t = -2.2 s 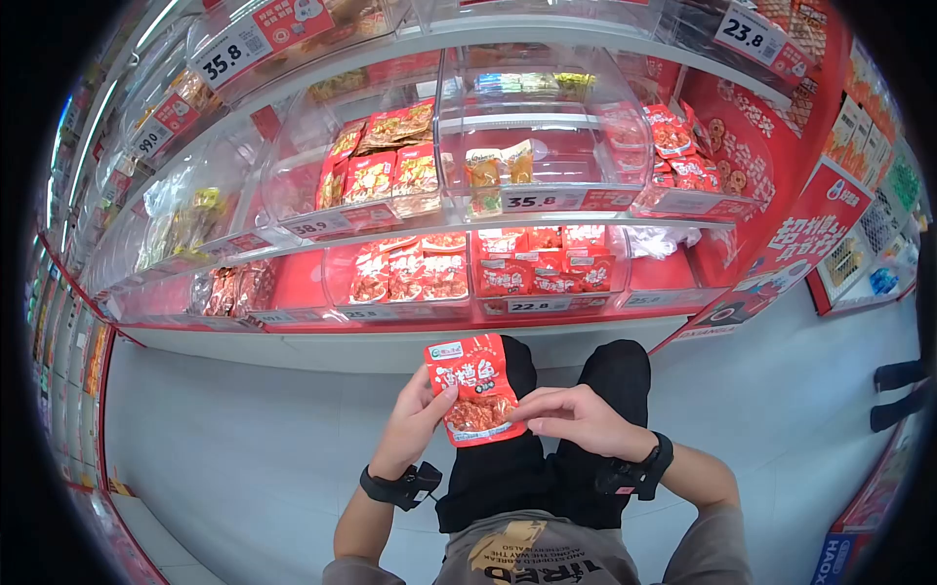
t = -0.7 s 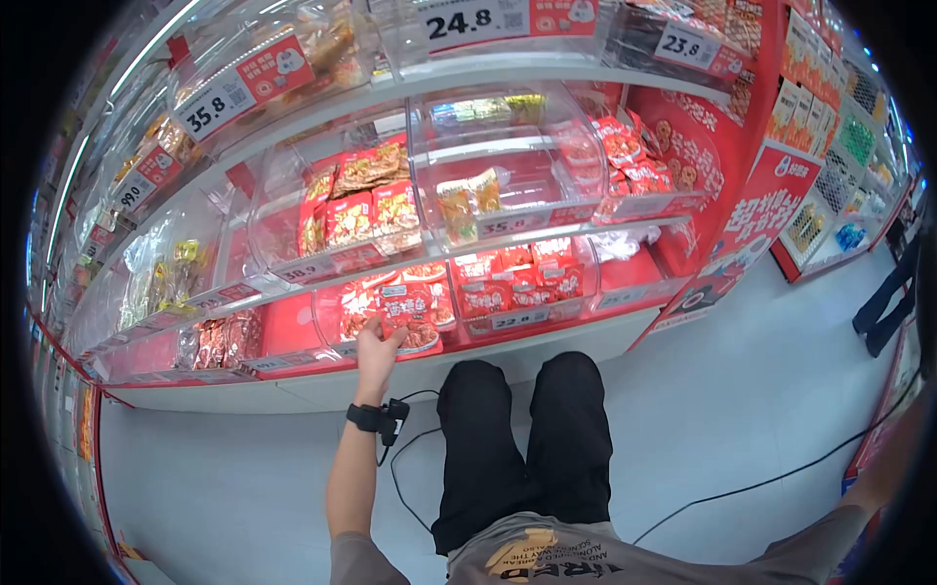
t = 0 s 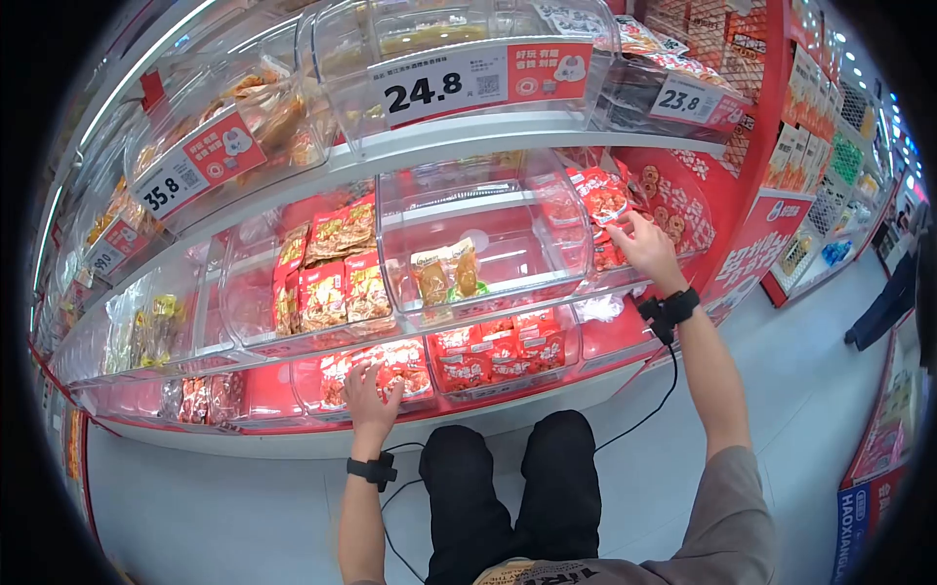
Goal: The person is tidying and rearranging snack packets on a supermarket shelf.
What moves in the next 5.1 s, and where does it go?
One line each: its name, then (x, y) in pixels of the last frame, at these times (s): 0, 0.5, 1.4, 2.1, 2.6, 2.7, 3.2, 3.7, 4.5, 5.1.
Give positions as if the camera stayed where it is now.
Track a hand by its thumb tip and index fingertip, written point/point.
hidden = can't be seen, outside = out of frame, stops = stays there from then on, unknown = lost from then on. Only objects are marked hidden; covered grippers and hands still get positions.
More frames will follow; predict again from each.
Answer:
red snack packet: hidden hidden hidden (626, 229) (629, 226) (644, 210) (633, 224) (658, 211) (351, 383) hidden

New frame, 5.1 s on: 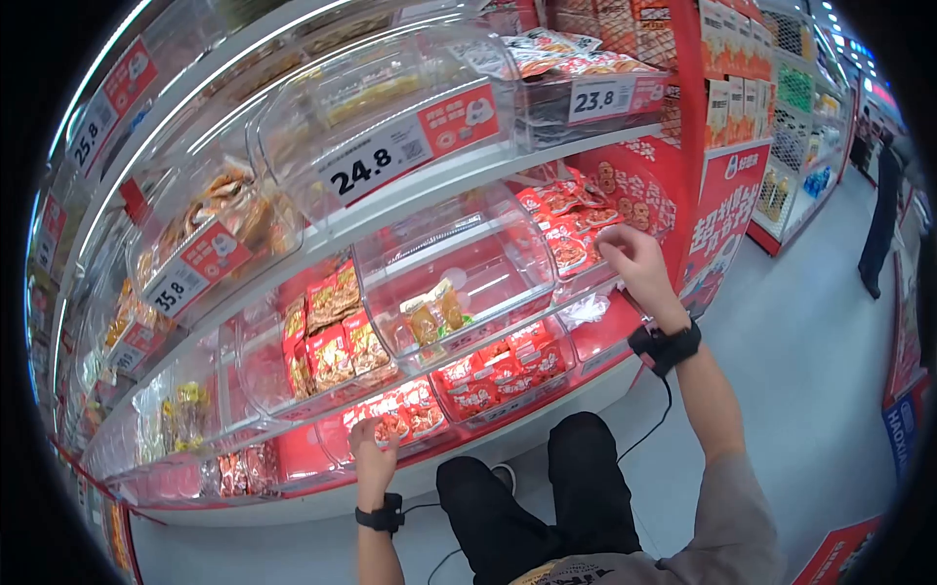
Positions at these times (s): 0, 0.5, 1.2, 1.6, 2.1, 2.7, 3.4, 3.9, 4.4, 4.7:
red snack packet: hidden (571, 238) (385, 455) (351, 428) hidden hidden hidden hidden hidden hidden
red snack packet: hidden hidden hidden hidden hidden (578, 236) (453, 444) (390, 419) hidden hidden
left hand: (395, 438)/(380, 421) (418, 456)/(416, 444) (378, 460)/(367, 444) (342, 426)/(327, 414) (378, 431)/(365, 409) (417, 454)/(412, 437) (445, 465)/(426, 438) (389, 397)/(383, 389) (396, 382)/(398, 386) (405, 389)/(394, 391)
right hand: (598, 254)/(595, 248) (575, 228)/(579, 224) (525, 344)/(516, 331) (566, 241)/(578, 215) (563, 266)/(563, 229) (589, 218)/(582, 211) (500, 396)/(487, 378) (544, 226)/(552, 215) (542, 229)/(554, 222) (542, 231)/(554, 229)

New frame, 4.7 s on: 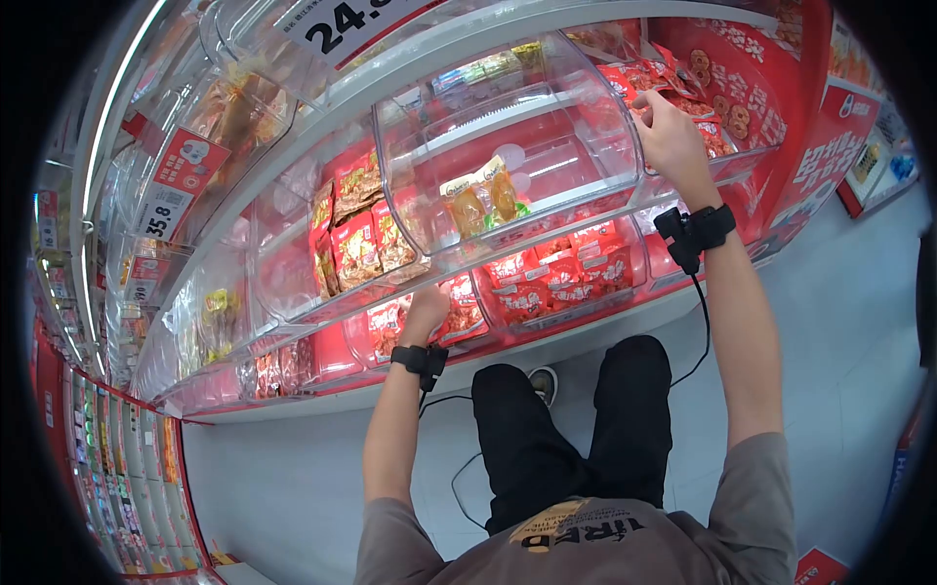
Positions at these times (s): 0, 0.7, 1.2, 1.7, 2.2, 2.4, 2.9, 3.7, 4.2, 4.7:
red snack packet: hidden (624, 101) (645, 116) (706, 101) (558, 311) (511, 379) (414, 347) (399, 318) hidden hidden
left hand: (445, 283)/(434, 284) (425, 408)/(438, 394) (432, 420)/(445, 413) (433, 432)/(446, 427) (504, 423)/(499, 376) (506, 408)/(510, 387) (413, 369)/(412, 354) (399, 296)/(396, 290) (390, 298)/(385, 291) (389, 296)/(386, 290)
right hand: (626, 109)/(641, 110) (632, 134)/(629, 116) (652, 106)/(647, 101) (735, 91)/(730, 82) (604, 264)/(596, 257) (550, 330)/(540, 321) (651, 123)/(644, 89) (663, 121)/(657, 100) stops

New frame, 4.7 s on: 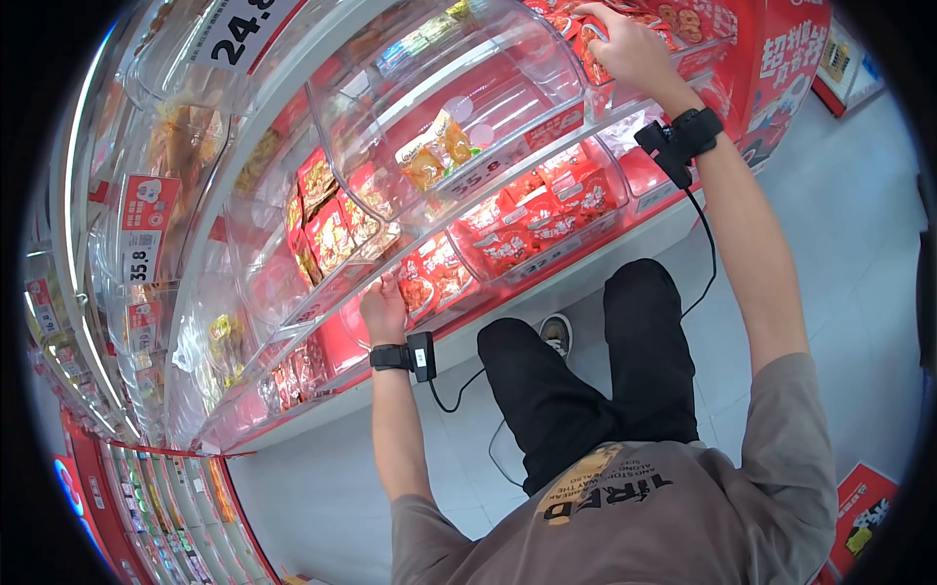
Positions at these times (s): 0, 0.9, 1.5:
left hand: (377, 277)/(373, 272) (417, 263)/(408, 247) (427, 253)/(414, 254)

